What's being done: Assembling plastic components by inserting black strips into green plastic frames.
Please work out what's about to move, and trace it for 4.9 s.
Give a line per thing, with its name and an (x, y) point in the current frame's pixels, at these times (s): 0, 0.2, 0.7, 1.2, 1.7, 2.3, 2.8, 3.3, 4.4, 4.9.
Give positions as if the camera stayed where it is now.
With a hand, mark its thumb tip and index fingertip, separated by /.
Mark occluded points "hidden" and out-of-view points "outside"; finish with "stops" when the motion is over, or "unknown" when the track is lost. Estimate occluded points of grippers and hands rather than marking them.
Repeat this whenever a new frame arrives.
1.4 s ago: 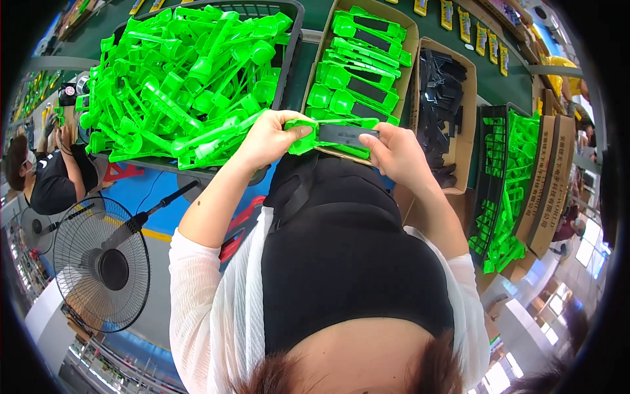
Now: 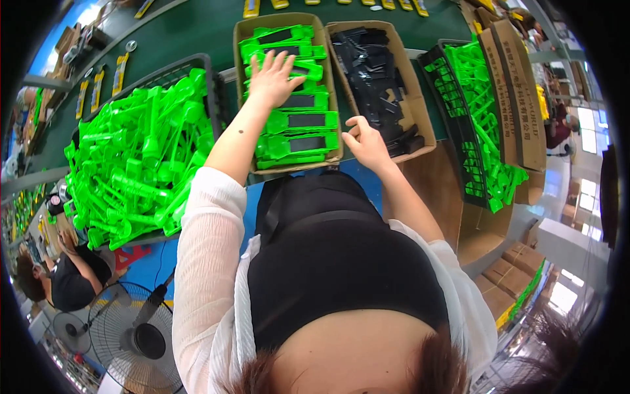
green plastic frame: hidden hidden hidden hidden (192, 183) (234, 111) (264, 147) (303, 107) (301, 147) (303, 144)
black strip: hidden hidden hidden (370, 84) (388, 101) (305, 106) (302, 128) (314, 123) (313, 142) (309, 140)
left hand: (302, 79)/(292, 56) (288, 76)/(276, 53) (273, 132)/(269, 122) (165, 100)/(162, 89) (195, 134)/(193, 126) (227, 142)/(233, 128) (260, 128)/(272, 117) (285, 136)/(290, 117) (282, 151)/(287, 149) (280, 150)/(284, 146)
right hand: (345, 137)/(350, 127) (384, 116)/(388, 110) (373, 103)/(383, 93) (375, 90)/(375, 84) (385, 109)/(387, 107) (321, 104)/(328, 108) (322, 118)/(328, 122) (322, 113)/(325, 119) (327, 133)/(338, 137) (323, 129)/(339, 114)

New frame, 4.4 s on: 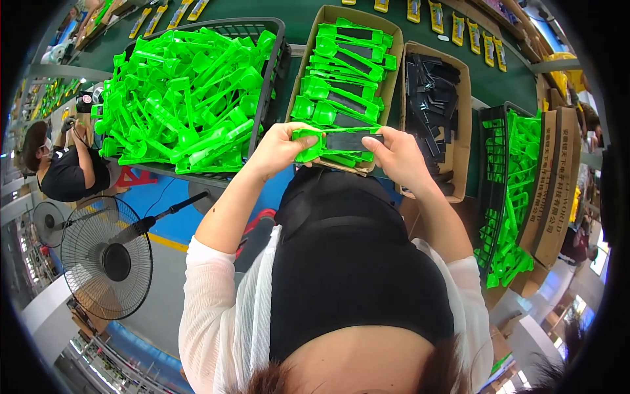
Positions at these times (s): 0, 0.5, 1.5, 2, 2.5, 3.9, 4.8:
green plastic frame: (338, 142) (339, 140) (347, 135) (344, 122) (342, 121) (342, 109) (342, 109)
black strip: (350, 142) (346, 139) (357, 139) (352, 125) (352, 125) (347, 111) (347, 111)
green plastic frame: hidden hidden hidden hidden hidden (276, 67) (389, 118)
black strip: hidden hidden hidden hidden hidden (435, 139) (392, 157)
left hand: (318, 139)/(323, 140) (316, 138)/(322, 136) (358, 142)/(343, 137) (349, 106)/(353, 89) (356, 106)/(347, 81) (272, 93)/(271, 80) (357, 141)/(368, 140)
right hand: (367, 141)/(376, 149) (364, 136)/(386, 128) (379, 160)/(372, 140) (387, 158)/(385, 147) (413, 128)/(422, 125) (436, 146)/(439, 142) (406, 158)/(404, 153)

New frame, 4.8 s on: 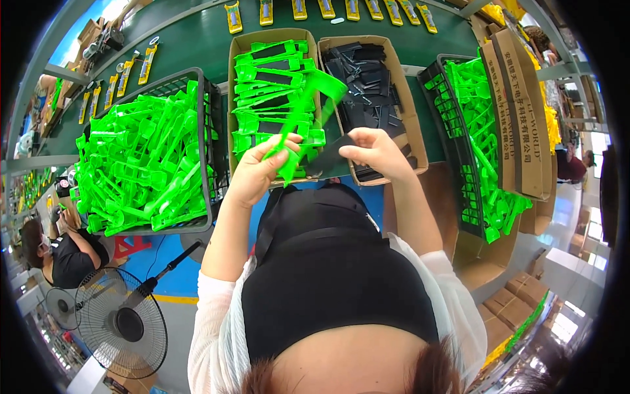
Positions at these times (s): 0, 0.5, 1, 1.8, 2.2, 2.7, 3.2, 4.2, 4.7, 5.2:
green plastic frame: (307, 120) (322, 137) (293, 161) (296, 152) (295, 159) (294, 161) (290, 163) (293, 147) (294, 152) (293, 128)
black strip: (330, 155) (302, 147) (302, 159) (302, 148) (303, 158) (301, 158) (298, 161) (297, 144) (299, 151) (303, 131)
left hand: (284, 153)/(295, 148) (298, 163)/(308, 155) (272, 165)/(278, 161) (278, 157)/(283, 154) (277, 161)/(282, 158) (275, 163)/(281, 160) (274, 167)/(279, 161) (274, 152)/(277, 147) (302, 158)/(292, 152) (308, 122)/(294, 120)
right hand: (343, 150)/(341, 146) (325, 153)/(319, 157) (322, 152)/(327, 159) (320, 146)/(335, 135) (320, 151)/(329, 158) (320, 148)/(329, 157) (314, 154)/(323, 162) (314, 134)/(340, 129) (308, 150)/(318, 142) (308, 173)/(309, 158)

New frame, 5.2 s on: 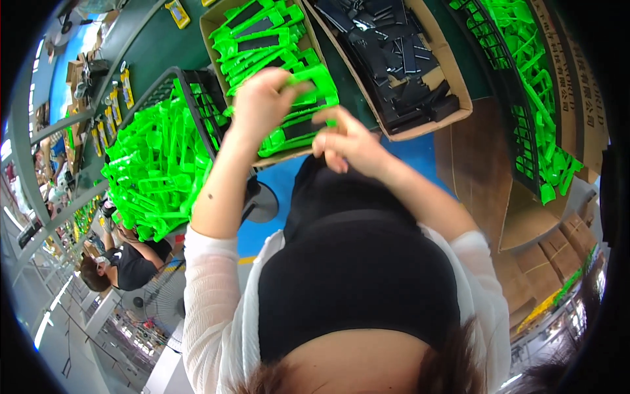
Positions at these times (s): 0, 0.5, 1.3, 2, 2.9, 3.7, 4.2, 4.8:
green plastic frame: (290, 97) (241, 21) hidden hidden hidden hidden hidden hidden
black strip: (302, 96) (253, 18) hidden hidden hidden hidden hidden hidden
green plastic frame: hidden hidden hidden hidden (194, 156) (177, 152) (206, 136) (207, 117)
black strip: hidden hidden hidden (411, 56) (254, 107) (244, 137) (245, 142) (250, 96)
left hand: (304, 84)/(289, 86) (253, 16)/(235, 3) (263, 184)/(259, 181) (190, 192)/(186, 188) (199, 192)/(205, 176) (195, 169)/(182, 155) (219, 150)/(216, 142) (230, 134)/(218, 127)
right hand: (320, 145)/(320, 124) (403, 147)/(407, 144) (384, 11)/(394, 5) (408, 58)/(411, 55) (259, 105)/(257, 98) (262, 133)/(271, 142) (263, 141)/(268, 144) (261, 100)/(275, 106)

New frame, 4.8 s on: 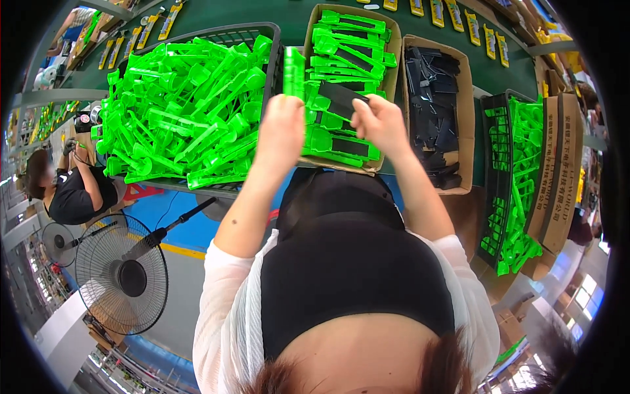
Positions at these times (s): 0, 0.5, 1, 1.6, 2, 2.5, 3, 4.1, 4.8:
green plastic frame: (293, 87) (322, 137) (324, 136) (332, 140) (345, 146) (372, 139) (352, 20) hidden hidden
black strip: (344, 97) (333, 134) (334, 133) (334, 140) (357, 147) (384, 144) (359, 26) hidden hidden
left hand: (303, 114)/(299, 102) (299, 137)/(302, 127) (305, 135)/(308, 131) (318, 147)/(310, 142) (357, 148)/(348, 149) (388, 145)/(373, 144) (362, 35)/(357, 15) (218, 74)/(209, 69) (279, 99)/(293, 90)
right hand: (352, 106)/(356, 117) (352, 130)/(359, 141) (347, 130)/(361, 139) (350, 137)/(362, 132) (351, 168)/(367, 133) (375, 160)/(398, 134) (408, 146)/(413, 135) (436, 117)/(443, 116) (356, 93)/(352, 86)

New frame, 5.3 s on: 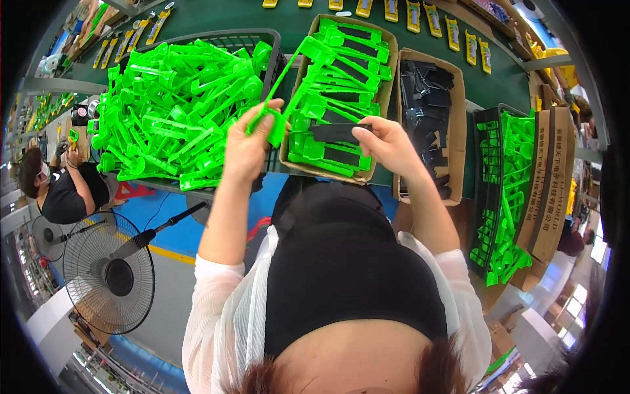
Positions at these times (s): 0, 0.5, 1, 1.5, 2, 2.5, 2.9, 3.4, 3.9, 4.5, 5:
green plastic frame: (288, 91) (309, 141) (315, 139) (320, 145) (338, 142) (339, 128) (336, 114) (336, 114) (336, 114) hidden hidden
black strip: (340, 133) (324, 138) (323, 136) (327, 147) (344, 146) (351, 132) (348, 115) (348, 115) (348, 115) hidden hidden
green plastic frame: hidden hidden hidden hidden hidden hidden hidden hidden (198, 70) (330, 102) (332, 123)
black strip: hidden hidden hidden hidden hidden hidden hidden (426, 138) (397, 139) (337, 133) (334, 121)
left hand: (278, 119)/(284, 107) (292, 137)/(297, 135) (296, 140)/(300, 136) (324, 151)/(299, 148) (352, 147)/(338, 139) (344, 146)/(346, 113) (246, 88)/(236, 76) (237, 92)/(238, 89) (196, 106)/(187, 97) (310, 132)/(316, 121) (300, 149)/(309, 132)
right hand: (354, 131)/(353, 134) (340, 139)/(345, 144) (338, 131)/(360, 128) (342, 142)/(354, 136) (346, 160)/(366, 139) (406, 139)/(421, 139) (412, 142)/(426, 142) (418, 144)/(429, 154) (401, 128)/(402, 128) (342, 131)/(340, 135) (352, 132)/(350, 140)

